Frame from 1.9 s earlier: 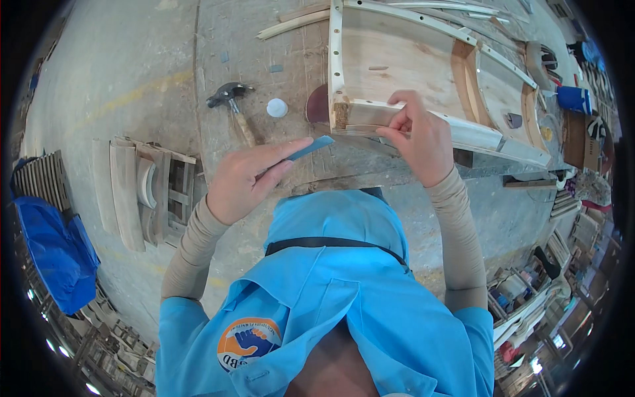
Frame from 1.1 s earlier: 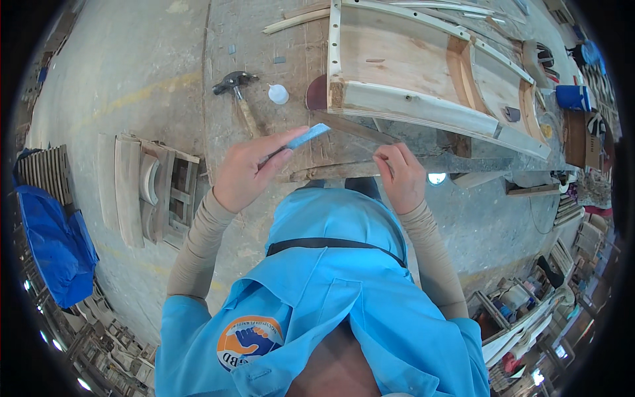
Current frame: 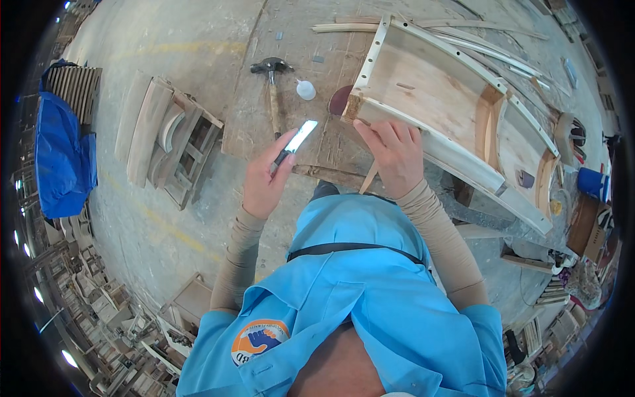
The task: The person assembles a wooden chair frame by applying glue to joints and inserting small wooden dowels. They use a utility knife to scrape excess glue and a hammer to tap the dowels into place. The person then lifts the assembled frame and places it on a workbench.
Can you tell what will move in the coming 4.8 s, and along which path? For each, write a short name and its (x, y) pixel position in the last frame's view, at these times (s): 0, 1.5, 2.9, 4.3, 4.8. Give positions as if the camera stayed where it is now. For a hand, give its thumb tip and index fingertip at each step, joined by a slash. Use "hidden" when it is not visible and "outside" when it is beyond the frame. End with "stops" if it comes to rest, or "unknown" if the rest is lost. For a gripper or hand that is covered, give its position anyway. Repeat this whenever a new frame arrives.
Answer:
utility knife: (294, 145) (306, 132) (316, 128) stops
left hand: (293, 158)/(294, 131) (304, 143)/(308, 120) (313, 144)/(312, 118) stops
right hand: (372, 146)/(362, 123) (370, 125)/(371, 94) (370, 125)/(365, 87) (374, 124)/(365, 81) (372, 123)/(367, 78)

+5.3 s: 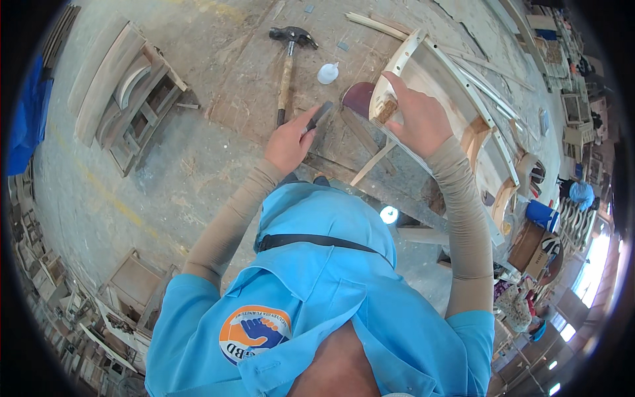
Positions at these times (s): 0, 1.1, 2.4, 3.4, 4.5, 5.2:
utility knife: (316, 117) (312, 121) (312, 121) (341, 117) stops
white plastic glue bottle: (328, 73) (328, 73) (328, 73) (328, 73) (330, 128) (335, 128)
left hand: (313, 132)/(317, 106) (310, 137)/(314, 111) (308, 136)/(311, 110) (311, 104)/(308, 77) (325, 127)/(323, 113) (331, 129)/(325, 114)
right hand: (394, 122)/(390, 75) (394, 120)/(388, 74) (390, 126)/(385, 81) (417, 189)/(432, 171) (397, 184)/(411, 163) (400, 184)/(412, 164)

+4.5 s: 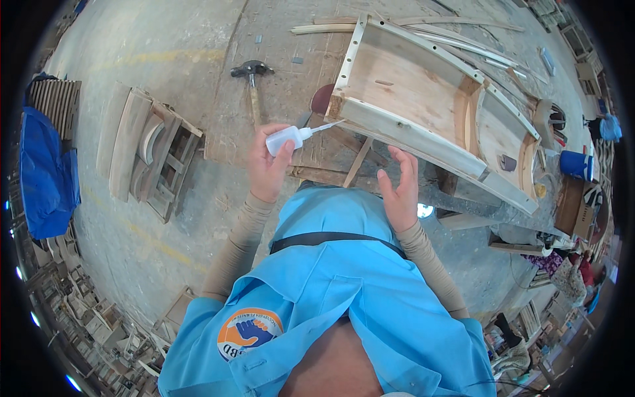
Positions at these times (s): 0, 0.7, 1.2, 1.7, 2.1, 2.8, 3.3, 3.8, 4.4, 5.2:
white plastic glue bottle: (288, 140) (291, 139) (290, 140) (305, 143) (338, 149) (324, 152) (341, 154) (359, 157) (323, 151) (415, 163)
left hand: (287, 141)/(285, 129) (293, 140)/(286, 129) (293, 140)/(284, 129) (307, 143)/(301, 132) (339, 147)/(332, 136) (325, 149)/(316, 139) (340, 151)/(331, 140) (358, 156)/(348, 144) (321, 146)/(313, 137) (414, 160)/(408, 149)
right hand: (383, 174)/(392, 149) (386, 173)/(392, 150) (385, 173)/(392, 150) (397, 181)/(397, 164) (414, 189)/(413, 173) (427, 192)/(427, 176) (429, 192)/(428, 179) (430, 191)/(427, 179) (428, 193)/(426, 182) (445, 207)/(445, 192)

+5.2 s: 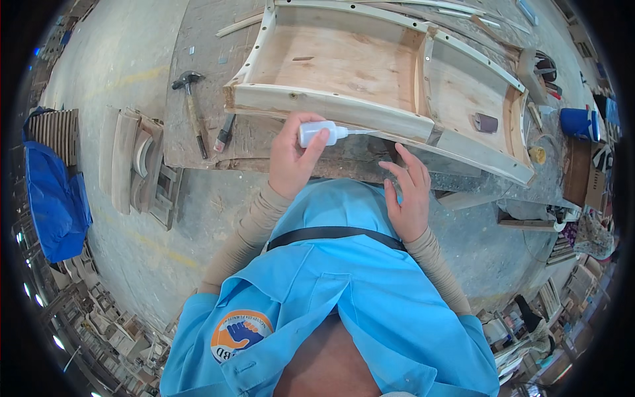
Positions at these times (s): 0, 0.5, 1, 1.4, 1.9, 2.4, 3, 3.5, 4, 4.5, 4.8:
white plastic glue bottle: (320, 134) (327, 134) (277, 131) (256, 127) (300, 131) (269, 113) (195, 80) (205, 95) (211, 98) stops
left hand: (325, 131)/(321, 121) (336, 134)/(325, 120) (275, 129)/(268, 118) (240, 117)/(255, 115) (285, 120)/(300, 121) (242, 104)/(266, 98) (197, 83)/(185, 71) (217, 101)/(207, 86) (212, 114)/(202, 91) (202, 43)/(204, 23) (348, 14)/(361, 0)
right hand: (392, 183)/(387, 164) (388, 184)/(383, 168) (386, 180)/(381, 165) (396, 181)/(394, 160) (407, 187)/(412, 157) (404, 183)/(409, 155) (384, 188)/(386, 169) (388, 190)/(389, 167) (372, 192)/(379, 167) (415, 179)/(423, 160) (435, 168)/(425, 152)

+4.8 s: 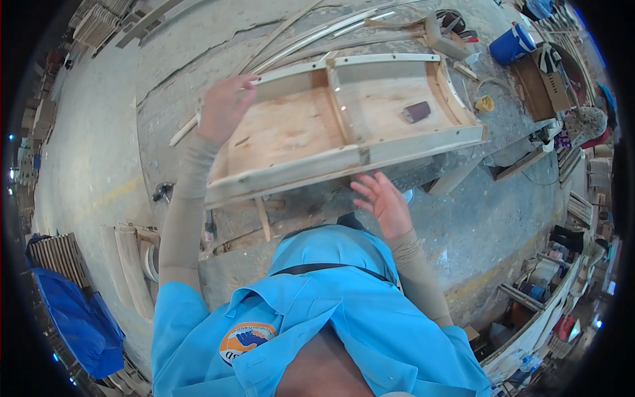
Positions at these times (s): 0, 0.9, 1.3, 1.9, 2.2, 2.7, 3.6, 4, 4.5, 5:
curved wooden chair frame: (332, 124) (345, 126) (338, 114) (364, 147) (389, 203) (413, 240) (452, 283) (438, 281) (448, 280) (436, 278)
left hand: (251, 96)/(256, 77) (299, 81)/(298, 71) (296, 63)/(292, 48) (358, 119)/(376, 91) (405, 244)/(430, 237) (389, 295)/(410, 298) (431, 293)/(449, 289) (403, 282)/(418, 276) (386, 255)/(386, 243) (368, 251)/(365, 238)
right hand: (382, 180)/(371, 170) (363, 166)/(345, 171) (371, 181)/(355, 182) (381, 205)/(373, 192) (383, 223)/(376, 215) (383, 245)/(374, 238) (480, 299)/(495, 293) (479, 288)/(487, 279) (497, 310)/(507, 302) (485, 312)/(496, 304)

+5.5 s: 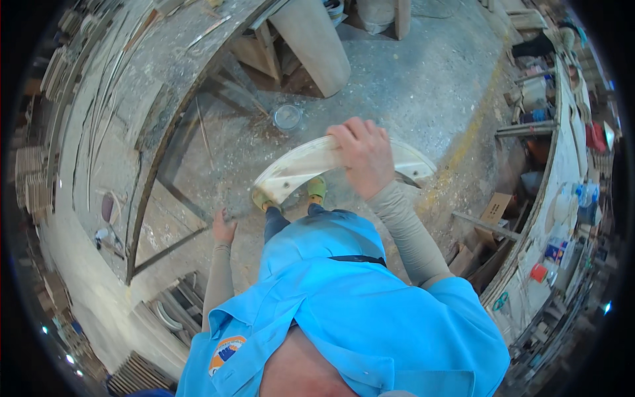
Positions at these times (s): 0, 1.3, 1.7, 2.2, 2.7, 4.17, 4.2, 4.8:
curved wooden chair frame: (332, 164) (453, 169) (468, 169) (500, 149) (519, 133) (555, 55) (558, 57) (582, 88)
left hand: (236, 222)/(224, 206) (237, 145)/(241, 138) (290, 93)/(295, 89) (360, 62)/(363, 62) (440, 29)/(442, 30) (531, 40)/(534, 50) (533, 40)/(536, 50) (564, 58)/(565, 66)
right hand: (351, 152)/(337, 136) (500, 189)/(516, 174) (500, 194)/(513, 183) (516, 171)/(522, 157) (534, 159)/(541, 156) (567, 45)/(567, 44) (568, 45)/(569, 45) (597, 93)/(598, 90)

